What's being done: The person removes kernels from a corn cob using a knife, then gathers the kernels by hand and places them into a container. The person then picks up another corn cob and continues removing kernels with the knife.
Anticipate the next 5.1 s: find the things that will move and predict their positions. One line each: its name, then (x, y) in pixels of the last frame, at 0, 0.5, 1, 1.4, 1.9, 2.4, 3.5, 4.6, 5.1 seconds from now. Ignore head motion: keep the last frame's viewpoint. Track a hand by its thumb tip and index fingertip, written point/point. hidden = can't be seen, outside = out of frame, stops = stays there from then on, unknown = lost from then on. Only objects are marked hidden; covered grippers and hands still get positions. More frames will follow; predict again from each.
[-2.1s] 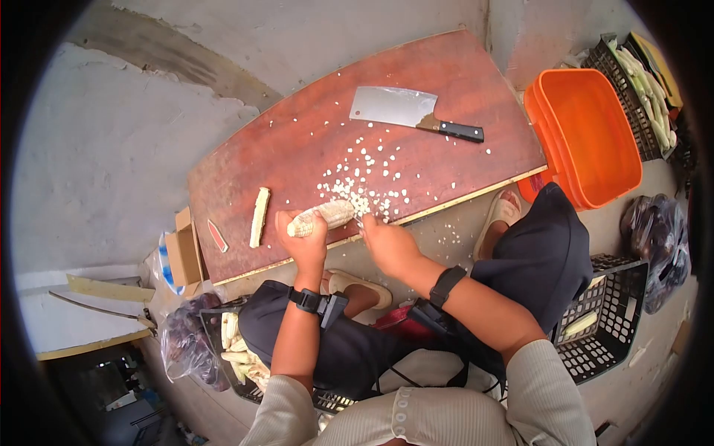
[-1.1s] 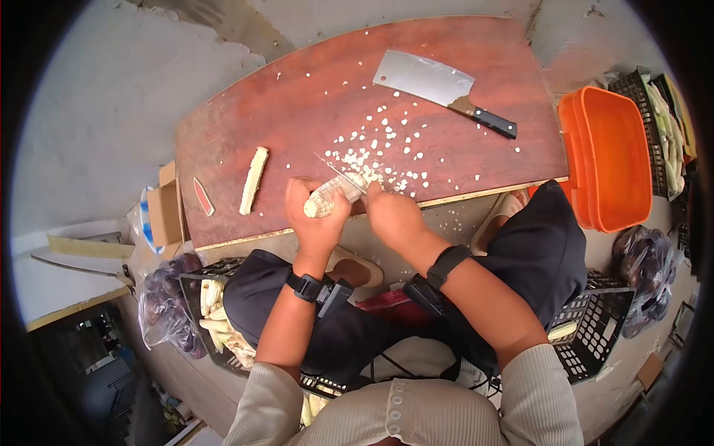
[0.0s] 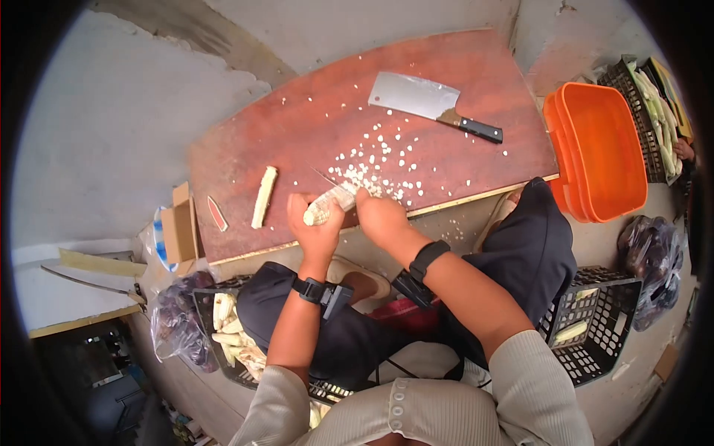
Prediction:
husked white corn cob: (330, 205) (325, 200) (324, 198) (323, 198) (322, 195) (320, 195) (319, 198) (271, 207) (269, 221)
small paring knife: (340, 186) (357, 195) (358, 200) (340, 182) (360, 201) (351, 192) (353, 198) (352, 206) (373, 192)
left hand: (332, 204)/(316, 204) (323, 195)/(311, 198) (326, 196)/(315, 198) (327, 193)/(314, 196) (323, 187)/(311, 193) (323, 191)/(310, 196) (319, 189)/(309, 194) (260, 206)/(254, 203) (260, 216)/(254, 207)
right hand: (367, 210)/(369, 204) (366, 218)/(377, 220) (376, 224)/(378, 219) (365, 206)/(366, 201) (379, 226)/(385, 220) (370, 213)/(371, 208) (372, 219)/(374, 214) (366, 228)/(373, 222) (391, 209)/(401, 205)

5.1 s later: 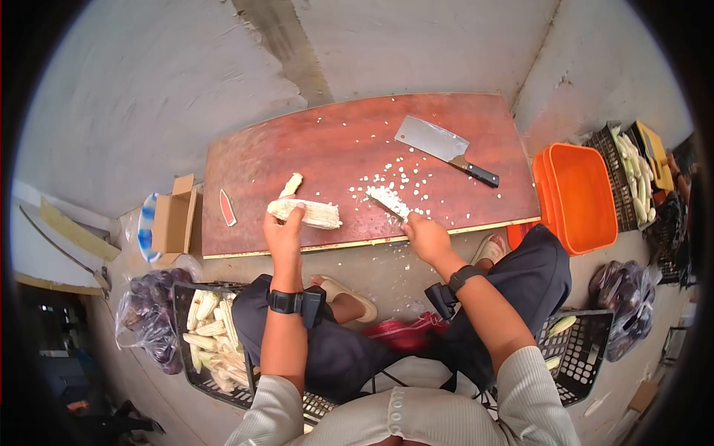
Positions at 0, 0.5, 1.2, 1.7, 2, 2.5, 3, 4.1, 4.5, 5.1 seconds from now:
husked white corn cob: (305, 213) (330, 214) (369, 204) (372, 204) (373, 204) (378, 202) (376, 203) (382, 204) (378, 207) (373, 205)
small paring knife: (392, 211) (407, 207) (376, 197) (373, 204) (376, 209) (367, 191) (376, 205) (374, 191) (377, 204) (372, 209)
left hand: (300, 205)/(293, 197) (327, 207)/(318, 196) (365, 203)/(350, 190) (363, 205)/(350, 191) (363, 208)/(353, 193) (373, 211)/(366, 194) (369, 208)/(359, 195) (382, 212)/(375, 195) (371, 212)/(364, 198) (365, 214)/(356, 197)
right hand: (405, 227)/(413, 226) (424, 226)/(433, 223) (396, 229)/(401, 218) (402, 240)/(402, 228) (402, 244)/(408, 237) (388, 222)/(397, 220) (397, 240)/(408, 232) (393, 223)/(399, 219) (401, 239)/(404, 230) (398, 244)/(401, 236)

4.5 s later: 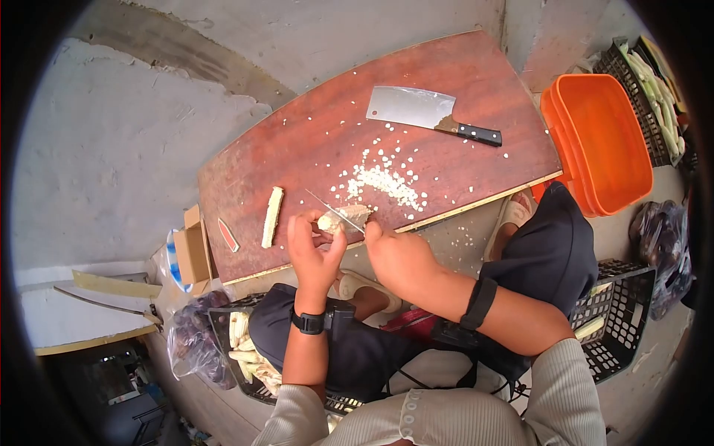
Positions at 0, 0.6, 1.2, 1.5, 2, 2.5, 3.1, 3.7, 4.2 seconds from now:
right hand: (379, 248)/(380, 239) (378, 255)/(378, 246) (367, 231)/(373, 227) (370, 239)/(375, 234) (380, 253)/(383, 247) (373, 251)/(378, 246) (369, 240)/(373, 235) (382, 252)/(387, 247) (361, 231)/(367, 226)

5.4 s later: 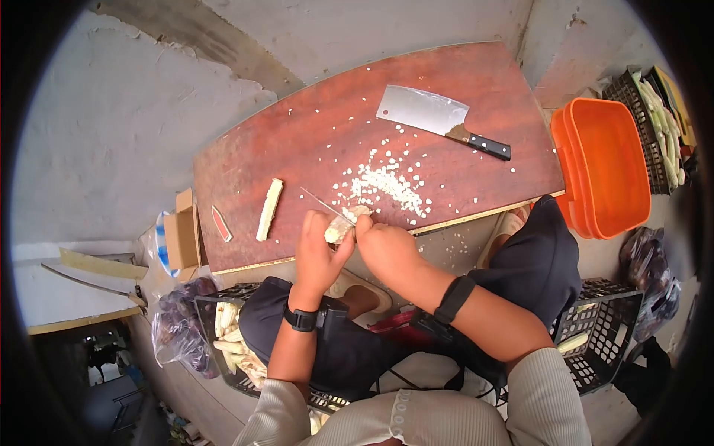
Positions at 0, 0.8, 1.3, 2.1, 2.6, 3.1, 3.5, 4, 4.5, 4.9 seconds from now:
small paring knife: (336, 212) (356, 225) (335, 207) (355, 224) (351, 216) (344, 209) (356, 224) (346, 212) (351, 214) (359, 229)
left hand: (349, 234)/(335, 222) (339, 223)/(323, 213) (346, 227)/(333, 214) (344, 227)/(326, 214) (351, 230)/(337, 213) (352, 226)/(338, 213) (347, 228)/(332, 218) (355, 235)/(342, 221) (360, 235)/(344, 223) (339, 226)/(325, 220)
right hand: (363, 237)/(369, 233) (388, 253)/(392, 247) (365, 232)/(370, 228) (387, 252)/(390, 247) (379, 242)/(383, 238) (373, 234)/(377, 229) (388, 252)/(391, 244) (376, 235)/(381, 233) (378, 240)/(383, 237) (392, 258)/(395, 252)

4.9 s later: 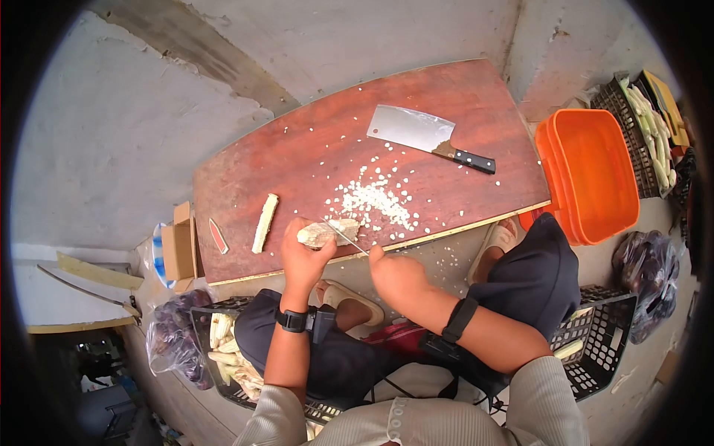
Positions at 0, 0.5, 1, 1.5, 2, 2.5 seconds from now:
small paring knife: (349, 241) (338, 223) (333, 224) (351, 241) (347, 231) (343, 223)
left hand: (330, 238)/(317, 232) (342, 239)/(329, 226) (342, 244)/(328, 233) (333, 240)/(320, 235) (338, 235)/(325, 227) (344, 245)/(331, 232)
right hand: (381, 268)/(384, 262) (363, 244)/(366, 243) (362, 246)/(365, 241) (381, 266)/(385, 261) (376, 255)/(380, 251) (357, 246)/(366, 240)

